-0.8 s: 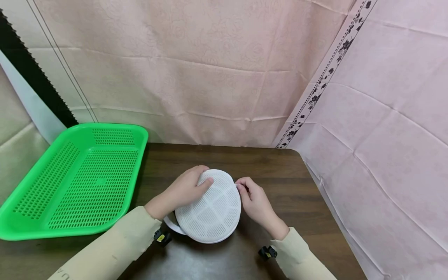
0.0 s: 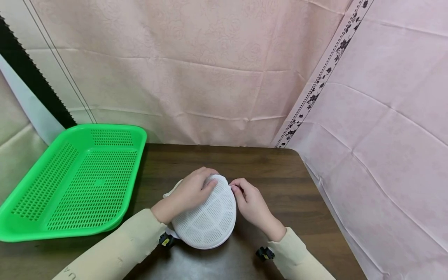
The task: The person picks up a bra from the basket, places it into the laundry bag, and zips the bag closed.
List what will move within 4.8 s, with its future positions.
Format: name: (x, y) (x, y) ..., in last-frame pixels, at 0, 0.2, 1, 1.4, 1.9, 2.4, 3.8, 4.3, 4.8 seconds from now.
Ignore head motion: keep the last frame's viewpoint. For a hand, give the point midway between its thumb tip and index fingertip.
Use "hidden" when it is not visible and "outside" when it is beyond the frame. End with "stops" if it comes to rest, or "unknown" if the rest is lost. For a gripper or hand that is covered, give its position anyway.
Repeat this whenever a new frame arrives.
round white mesh laundry bag: (204, 212) (203, 212) (201, 210) (201, 210) (200, 209) (199, 207) (198, 204) stops
left hand: (216, 178) (215, 179) (211, 178) (210, 177) (208, 176) (204, 173) (200, 170) (198, 168) (217, 179)

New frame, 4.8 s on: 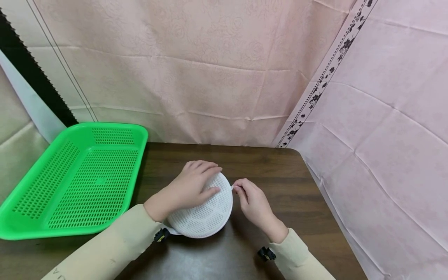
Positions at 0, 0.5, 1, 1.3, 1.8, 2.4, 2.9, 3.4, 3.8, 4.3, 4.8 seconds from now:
left hand: (218, 179) (219, 183) (217, 181) (217, 180) (215, 177) (213, 175) (211, 171) (209, 170) (206, 166) (207, 167) (222, 185)

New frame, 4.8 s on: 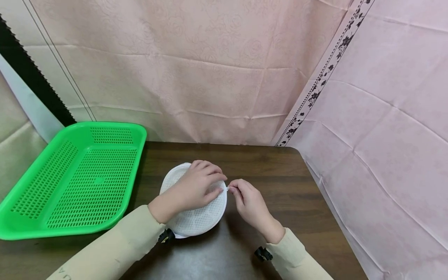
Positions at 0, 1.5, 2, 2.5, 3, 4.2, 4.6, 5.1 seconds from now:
left hand: (221, 184) (215, 179) (211, 173) (209, 170) (215, 175) (217, 182) (214, 179) (212, 177)

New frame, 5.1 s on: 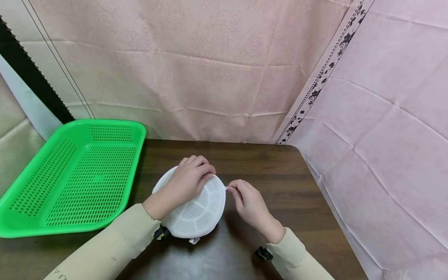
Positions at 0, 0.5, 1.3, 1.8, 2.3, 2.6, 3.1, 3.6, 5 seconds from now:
left hand: (211, 175) (207, 170) (206, 170) (211, 172) (219, 183) (218, 185) (216, 183) (213, 178) (205, 170)

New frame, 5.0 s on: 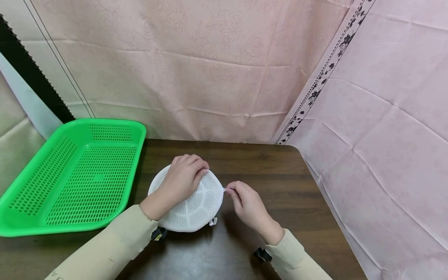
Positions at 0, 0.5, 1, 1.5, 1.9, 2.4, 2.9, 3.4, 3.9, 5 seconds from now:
left hand: (205, 170) (202, 167) (198, 164) (196, 165) (193, 164) (187, 161) (185, 160) (183, 161) (181, 165) unknown

